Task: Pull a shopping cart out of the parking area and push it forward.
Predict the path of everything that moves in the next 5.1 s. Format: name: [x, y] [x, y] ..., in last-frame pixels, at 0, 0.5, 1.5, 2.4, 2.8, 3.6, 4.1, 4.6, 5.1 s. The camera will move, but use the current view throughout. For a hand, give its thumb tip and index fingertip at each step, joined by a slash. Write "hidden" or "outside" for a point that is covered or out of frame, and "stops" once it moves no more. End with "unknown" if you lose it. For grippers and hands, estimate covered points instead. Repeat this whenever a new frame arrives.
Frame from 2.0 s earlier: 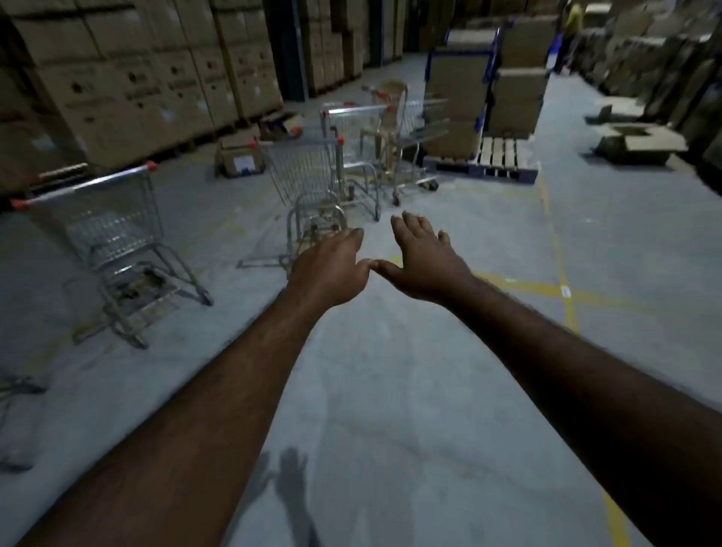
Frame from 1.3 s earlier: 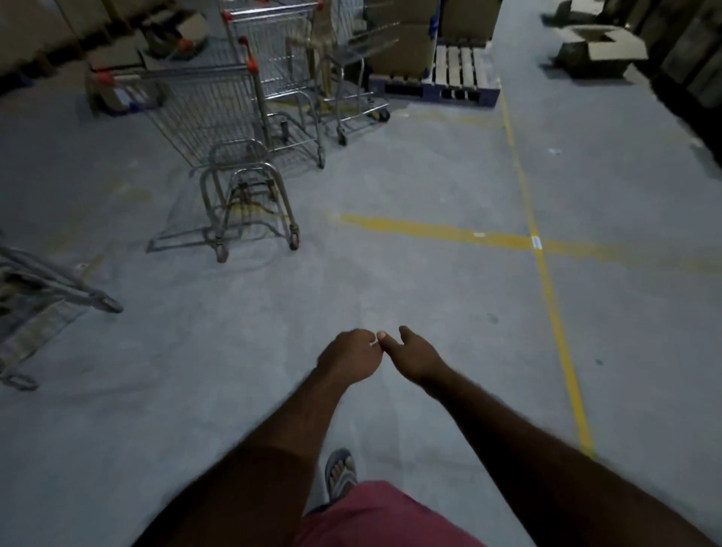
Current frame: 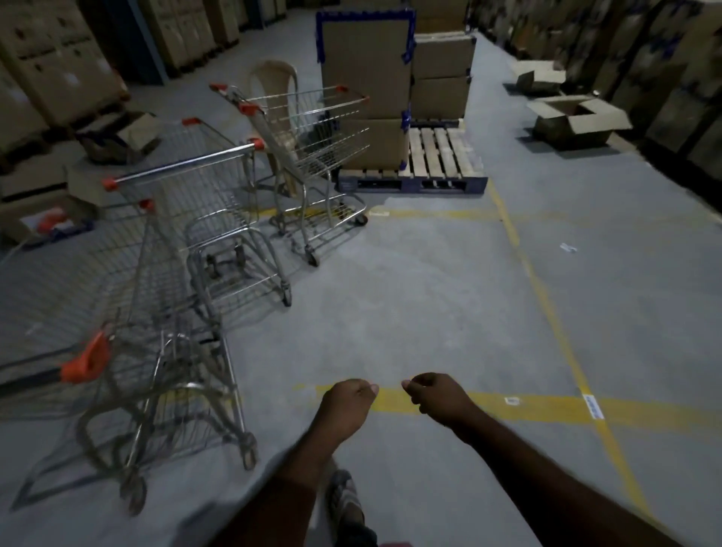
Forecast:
wire shopping cart with two red front corners: [317, 141] [317, 141] [317, 141] [277, 86] [281, 82] [294, 87] [309, 89] [329, 90] [364, 95]
left hand: [375, 386]/[370, 406] [326, 249]/[321, 266] [265, 90]/[268, 92] [231, 89]/[237, 97] [238, 90]/[241, 100] [270, 103]/[266, 107] [306, 110]/[299, 119] [326, 117]/[316, 125] [351, 121]/[341, 130]
right hand: [400, 381]/[411, 403] [340, 246]/[346, 260] [268, 107]/[268, 113] [237, 105]/[248, 111] [249, 99]/[271, 116] [281, 102]/[302, 115] [310, 106]/[332, 120] [326, 111]/[351, 125] [351, 119]/[376, 137]

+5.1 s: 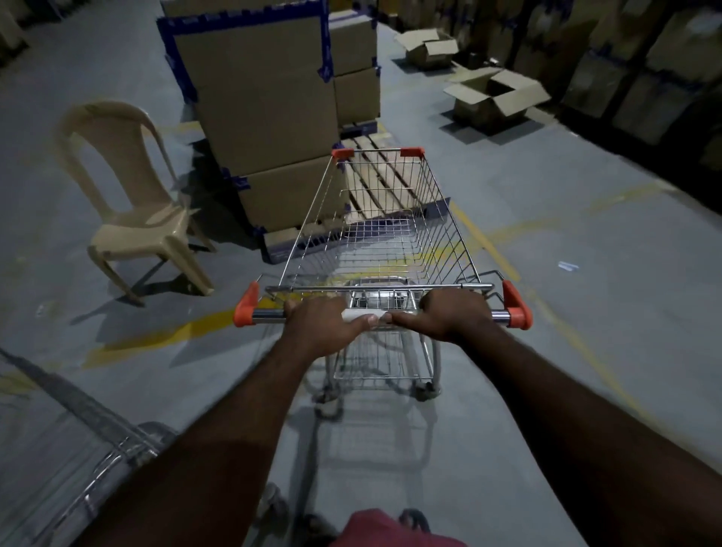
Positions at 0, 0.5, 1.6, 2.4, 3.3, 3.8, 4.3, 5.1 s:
wire shopping cart with two red front corners: [380, 242] [493, 250] outside outside hidden hidden hidden hidden
left hand: [376, 313]/[345, 318] [465, 319]/[426, 317] [659, 347]/[588, 334] outside unknown
right hand: [383, 319]/[436, 329] [475, 326]/[518, 352] [668, 353]/[673, 430] outside unknown

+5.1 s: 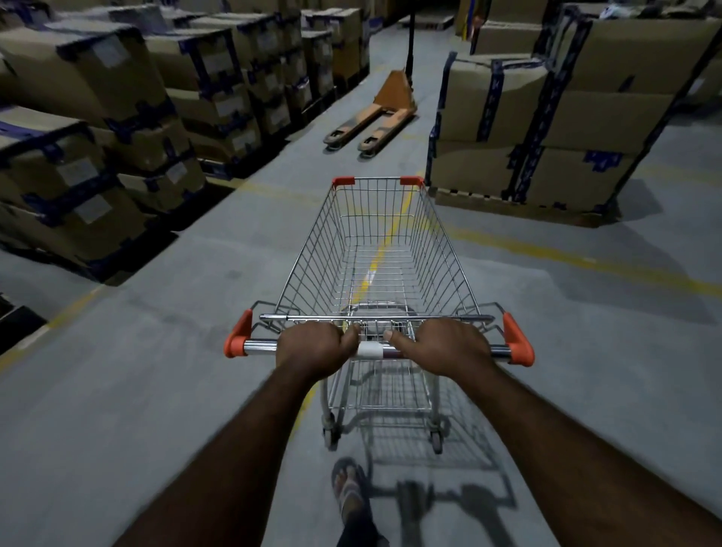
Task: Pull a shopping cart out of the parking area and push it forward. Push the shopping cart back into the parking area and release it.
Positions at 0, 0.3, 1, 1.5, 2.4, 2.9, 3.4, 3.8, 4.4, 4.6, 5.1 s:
wire shopping cart with two red front corners: [379, 271] [368, 210] [359, 140] [348, 117] [295, 94] [277, 87] stops
left hand: [357, 326]/[331, 345] [349, 249]/[325, 269] [351, 160]/[338, 178] [352, 132]/[341, 151] [313, 92]/[306, 110] [304, 84]/[300, 97] [302, 80]/[297, 90] [296, 80]/[297, 87] [263, 79]/[259, 85] [246, 87]/[238, 93] [272, 162]/[277, 171]
right hand: [383, 336]/[430, 356] [367, 251]/[405, 276] [367, 157]/[393, 173] [365, 127]/[387, 141] [320, 93]/[335, 102] [307, 81]/[322, 86] [302, 75]/[316, 82] [293, 78]/[303, 81] [263, 77]/[269, 80] [245, 76]/[247, 82] [263, 157]/[264, 166]

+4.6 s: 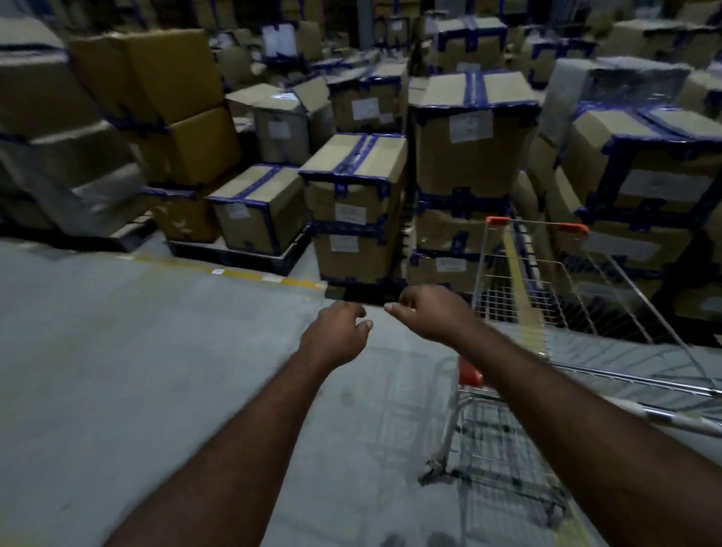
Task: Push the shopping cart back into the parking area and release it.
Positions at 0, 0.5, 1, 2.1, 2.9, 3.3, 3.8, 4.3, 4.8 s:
left hand: [370, 319]/[363, 311] [110, 498]/[113, 514] outside unknown
right hand: [383, 304]/[399, 310] [101, 476]/[132, 473] outside unknown

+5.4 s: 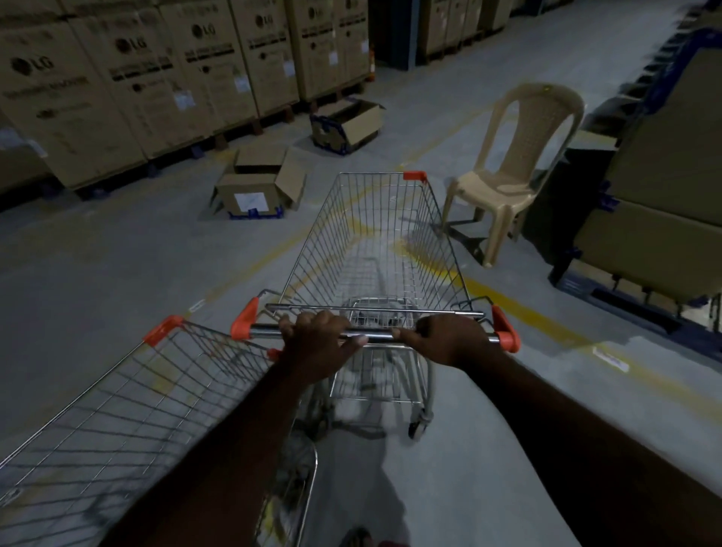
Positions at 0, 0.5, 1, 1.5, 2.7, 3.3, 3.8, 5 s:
wire shopping cart with one red front corner: [378, 265] [420, 259] [486, 267] [564, 293] outside outside outside hidden
left hand: [364, 338]/[345, 332] [398, 314]/[379, 304] [457, 306]/[440, 298] [521, 321]/[505, 308] outside outside outside unknown
right hand: [391, 331]/[429, 351] [424, 314]/[457, 338] [483, 314]/[515, 347] [547, 339]/[583, 382] outside outside outside unknown

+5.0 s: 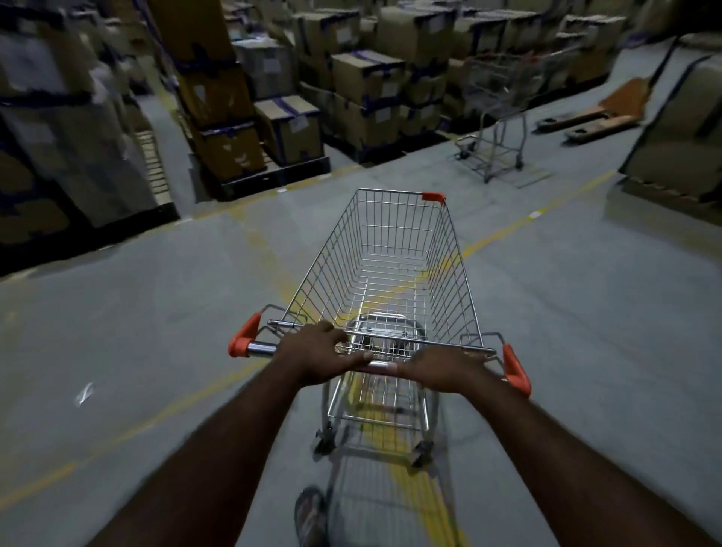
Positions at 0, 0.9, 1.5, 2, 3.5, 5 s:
wire shopping cart with one red front corner: [393, 288] [469, 194] [543, 155] [555, 128] [532, 75] [490, 51]
left hand: [373, 353]/[347, 342] [459, 240]/[420, 246] [540, 188]/[504, 199] [558, 156]/[526, 167] [545, 90]/[524, 101] [495, 68]/[487, 63]
right hand: [377, 362]/[407, 378] [465, 242]/[497, 272] [546, 189]/[570, 215] [563, 156]/[588, 174] [547, 90]/[563, 97] [503, 62]/[502, 65]

